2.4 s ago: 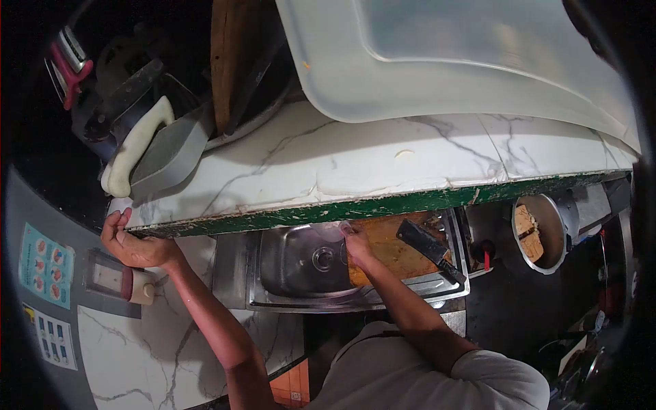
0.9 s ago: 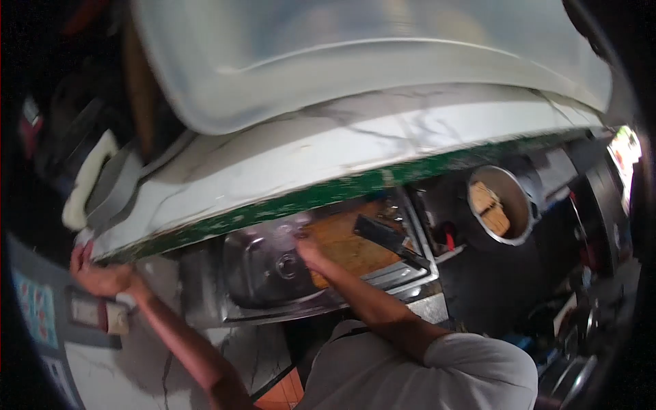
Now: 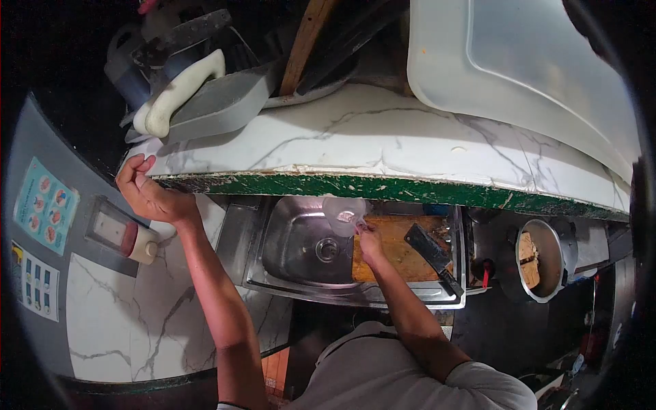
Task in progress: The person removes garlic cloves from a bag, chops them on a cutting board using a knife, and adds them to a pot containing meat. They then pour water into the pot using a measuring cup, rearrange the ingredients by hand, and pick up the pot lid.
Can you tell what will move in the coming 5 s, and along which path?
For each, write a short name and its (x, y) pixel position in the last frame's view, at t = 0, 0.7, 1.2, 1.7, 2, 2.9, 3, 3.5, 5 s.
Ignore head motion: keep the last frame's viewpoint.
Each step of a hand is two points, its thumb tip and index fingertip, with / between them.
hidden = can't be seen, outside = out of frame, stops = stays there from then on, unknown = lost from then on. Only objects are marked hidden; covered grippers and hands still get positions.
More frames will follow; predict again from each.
clear plastic measuring cup: (343, 212) (343, 211) (343, 212) (342, 212) (347, 215) (554, 279) (559, 282) (562, 278) (360, 245)
left hand: (141, 179)/(143, 158) (136, 176)/(142, 160) (136, 176)/(141, 158) (136, 175)/(140, 157) (139, 173)/(142, 158) (155, 166)/(138, 163) (146, 171)/(132, 173) (135, 194)/(126, 195) (142, 161)/(137, 157)
right hand: (355, 223)/(353, 225) (353, 223)/(352, 224) (357, 224)/(354, 229) (356, 223)/(352, 228) (361, 227)/(356, 232) (563, 288)/(562, 292) (566, 291)/(566, 293) (570, 288)/(571, 288) (384, 250)/(382, 249)

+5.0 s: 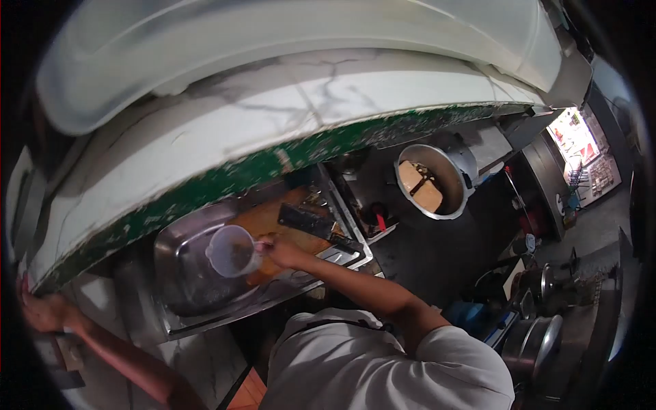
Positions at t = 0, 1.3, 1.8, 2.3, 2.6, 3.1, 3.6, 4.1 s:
clear plastic measuring cup: (233, 252) (194, 231) (194, 222) (195, 224) (197, 225) (198, 223) (194, 229) (200, 225)
right hand: (257, 247)/(256, 245) (200, 231)/(205, 223) (202, 230)/(206, 224) (203, 235)/(206, 231) (204, 236)/(205, 230) (206, 232)/(207, 225) (206, 236)/(210, 227) (209, 235)/(214, 224)

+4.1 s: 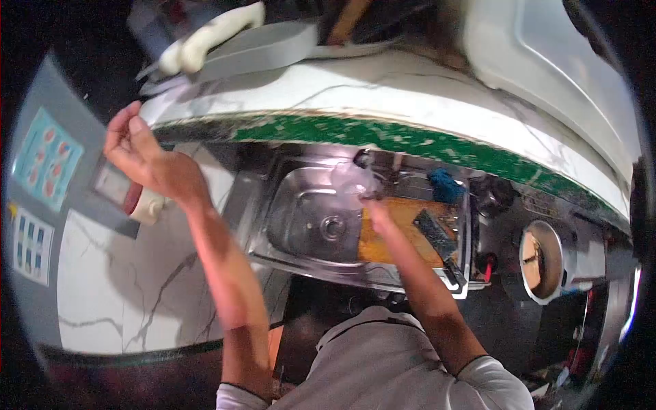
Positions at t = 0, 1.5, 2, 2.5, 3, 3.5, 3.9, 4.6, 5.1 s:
left hand: (131, 123)/(126, 111) (142, 113)/(140, 105) (141, 114)/(142, 99) (142, 113)/(140, 105) (143, 113)/(141, 102) (141, 116)/(142, 100) (142, 115)/(141, 103) (150, 116)/(145, 99) (151, 116)/(147, 98)

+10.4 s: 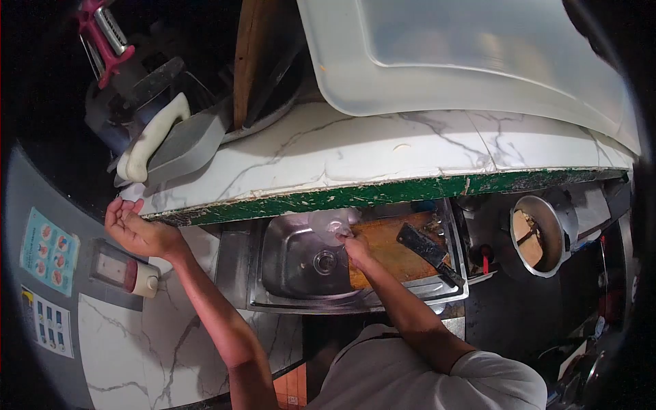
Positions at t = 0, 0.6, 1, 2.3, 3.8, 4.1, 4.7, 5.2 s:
clear plastic measuring cup: (330, 225) (328, 226) (329, 226) (329, 225) (403, 238) (525, 247) (580, 244) (567, 224)
left hand: (126, 214)/(118, 199) (129, 215)/(119, 200) (127, 215)/(119, 199) (129, 216)/(118, 200) (120, 214)/(123, 201) (123, 221)/(120, 215) (123, 220)/(117, 217) (121, 219)/(112, 220)
right hand: (336, 234)/(339, 230) (334, 235)/(336, 230) (335, 237)/(339, 233) (335, 235)/(338, 231) (424, 258)/(422, 253) (544, 267)/(540, 264) (574, 257)/(580, 250) (558, 249)/(560, 240)

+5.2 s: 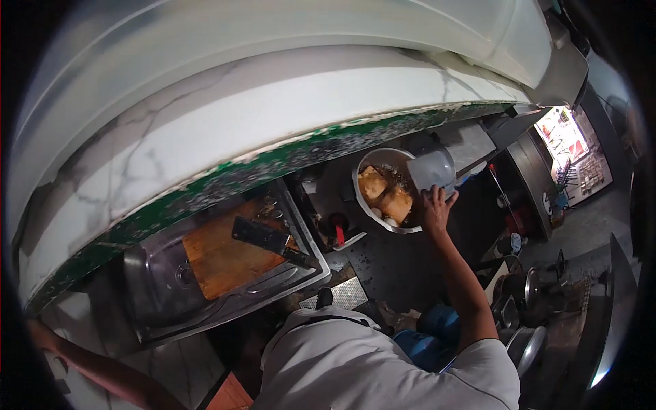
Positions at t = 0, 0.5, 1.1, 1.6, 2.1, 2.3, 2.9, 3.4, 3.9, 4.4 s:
clear plastic measuring cup: (432, 172) (395, 203) (316, 275) (401, 246) (309, 244) (395, 225) hidden hidden hidden hidden
right hand: (426, 201)/(426, 190) (407, 239)/(405, 233) (335, 309)/(341, 292) (409, 281)/(419, 268) (329, 257)/(339, 259) (424, 247)/(423, 255) unknown

